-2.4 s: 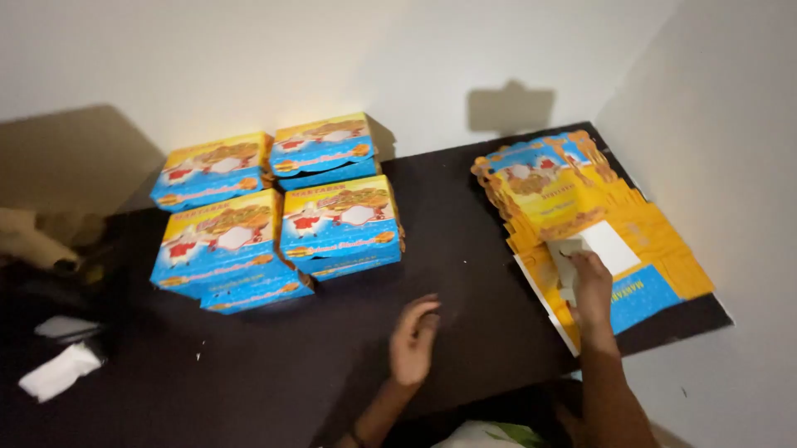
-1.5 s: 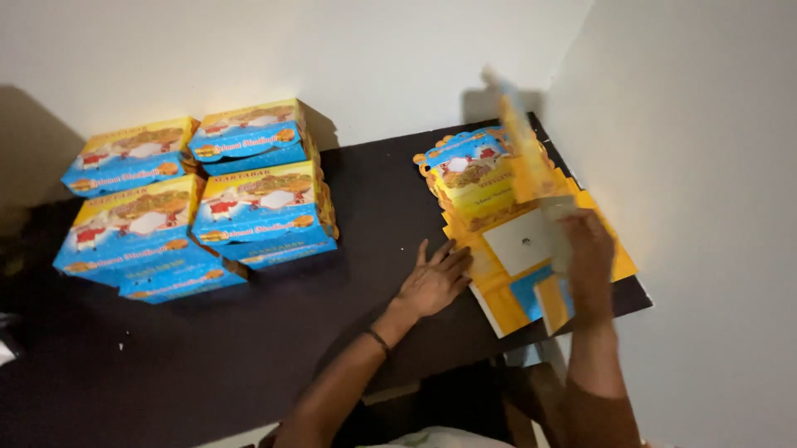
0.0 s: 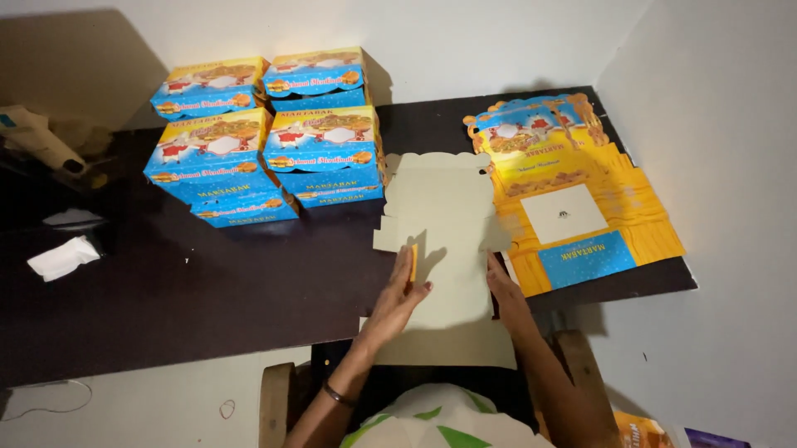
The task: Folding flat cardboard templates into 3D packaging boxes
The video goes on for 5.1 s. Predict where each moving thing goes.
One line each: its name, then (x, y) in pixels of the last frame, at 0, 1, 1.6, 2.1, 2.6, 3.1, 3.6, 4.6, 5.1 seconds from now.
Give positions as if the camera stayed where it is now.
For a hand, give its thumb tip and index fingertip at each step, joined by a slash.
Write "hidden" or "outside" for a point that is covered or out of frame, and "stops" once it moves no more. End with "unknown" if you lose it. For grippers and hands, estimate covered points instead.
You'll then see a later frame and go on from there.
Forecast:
left hand: (429, 286)/(411, 251) (448, 313)/(425, 269) (442, 317)/(427, 267) (439, 301)/(432, 265) (449, 295)/(457, 265) (450, 296)/(456, 266) (450, 296)/(457, 265) (400, 300)/(411, 271) (370, 314)/(388, 302)
right hand: (489, 271)/(485, 252) (492, 270)/(472, 256) (434, 322)/(451, 284) (435, 321)/(452, 283) (438, 323)/(454, 288) (441, 332)/(455, 292) (446, 344)/(459, 310) (468, 371)/(462, 344) (459, 367)/(454, 320)

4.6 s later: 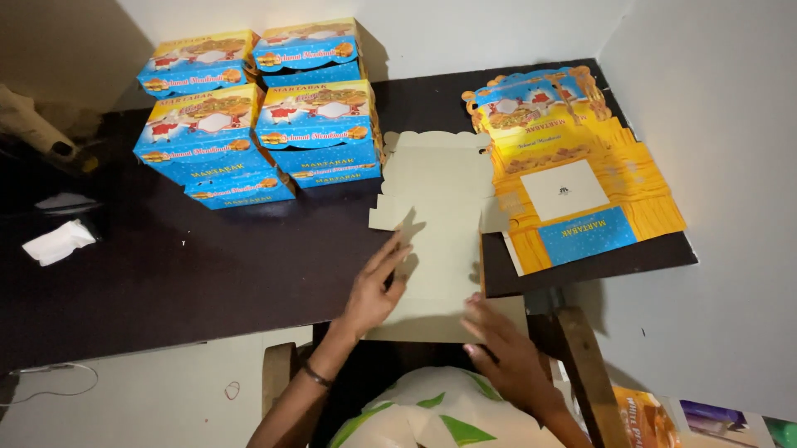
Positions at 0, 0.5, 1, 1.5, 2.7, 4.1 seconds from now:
left hand: (399, 277)/(410, 248) (369, 292)/(387, 280) (369, 316)/(376, 292) (372, 274)/(373, 273) (443, 320)/(438, 267) (358, 298)/(358, 293)
right hand: (468, 347)/(462, 320) (458, 344)/(454, 298) (473, 302)/(460, 275) (467, 273)/(459, 244) (423, 308)/(436, 263) (522, 289)/(523, 271)

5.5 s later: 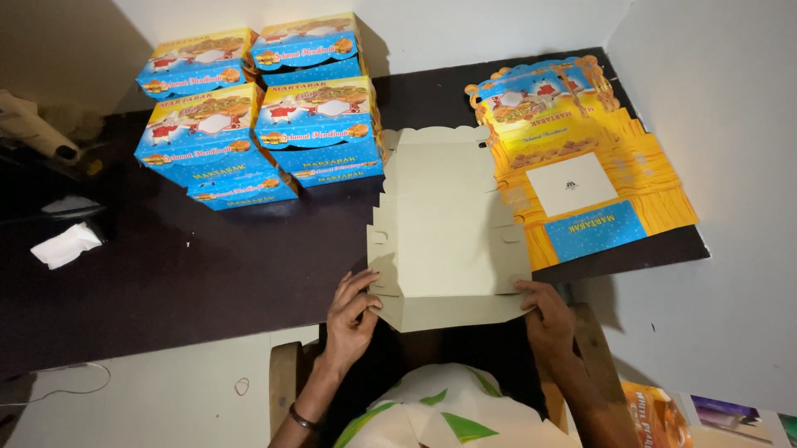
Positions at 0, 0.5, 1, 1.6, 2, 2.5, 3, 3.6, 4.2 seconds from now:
yellow and blue cardboard box template with plain inside: (445, 224) (445, 222) (446, 221) (452, 216) (456, 214) stops
left hand: (370, 304)/(381, 306) (368, 296)/(378, 295) (369, 296)/(380, 286) (390, 299)/(398, 285) (397, 299)/(403, 286) (396, 301)/(403, 286) (396, 302)/(402, 287) (404, 298)/(407, 290) (407, 297)/(407, 290)
right hand: (534, 298)/(527, 314) (532, 297)/(525, 313) (533, 296)/(526, 306) (518, 304)/(506, 296) (430, 314)/(432, 291) (422, 305)/(429, 298) (429, 300)/(441, 304) (443, 291)/(456, 305) (436, 282)/(448, 272)

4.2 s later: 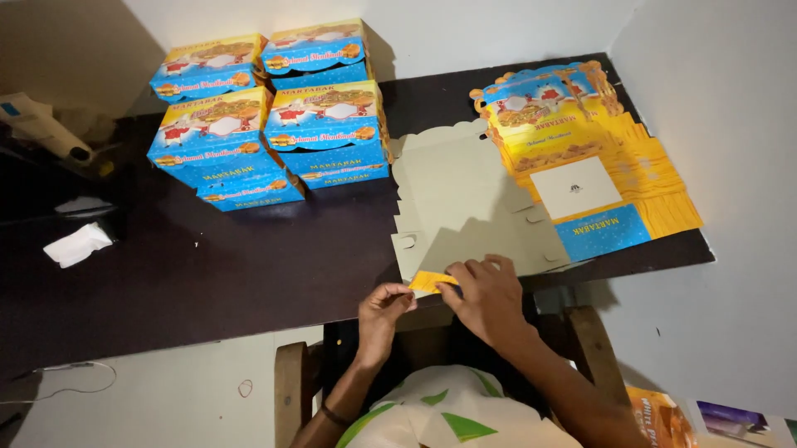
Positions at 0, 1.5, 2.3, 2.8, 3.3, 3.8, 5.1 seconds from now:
left hand: (411, 298)/(411, 291) (430, 282)/(415, 260) (426, 280)/(412, 261) (431, 274)/(412, 258) (428, 274)/(411, 258) (430, 276)/(411, 257) (436, 279)/(418, 255)
right hand: (440, 283)/(452, 273) (432, 260)/(449, 278) (430, 261)/(451, 278) (432, 260)/(449, 272) (438, 259)/(449, 272) stops

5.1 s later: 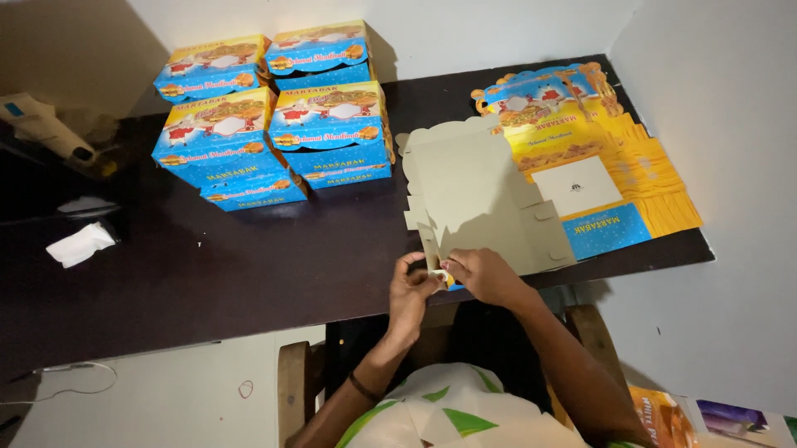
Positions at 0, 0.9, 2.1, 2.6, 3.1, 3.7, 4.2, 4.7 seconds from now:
left hand: (441, 278)/(423, 254) (440, 276)/(421, 257) (428, 277)/(418, 257) (431, 284)/(423, 267) (431, 288)/(424, 274) (439, 294)/(431, 276) (445, 290)/(438, 272) (447, 287)/(436, 268)
right hand: (446, 260)/(460, 276) (450, 261)/(458, 273) (448, 265)/(453, 273) (452, 270)/(447, 270) (448, 274)/(447, 275) (456, 281)/(460, 287) stops

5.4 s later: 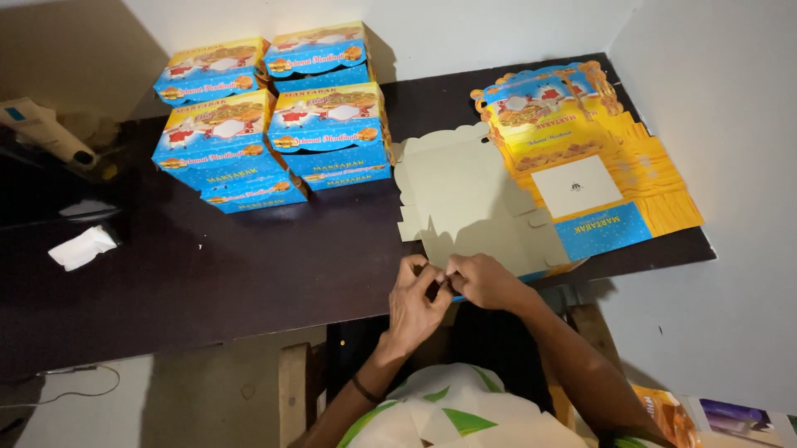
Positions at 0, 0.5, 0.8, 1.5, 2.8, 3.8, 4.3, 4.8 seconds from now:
left hand: (441, 286)/(439, 283) (437, 292)/(430, 265) (434, 291)/(429, 266) (436, 293)/(433, 268) (453, 321)/(433, 280) (535, 301)/(530, 274) (509, 275)/(499, 275) (506, 292)/(511, 286)
right hand: (452, 279)/(455, 278) (444, 277)/(452, 282) (444, 279)/(452, 282) (447, 284)/(449, 279) (442, 281)/(453, 288) (583, 233)/(580, 235) (560, 258)/(546, 246) (546, 287)/(523, 269)

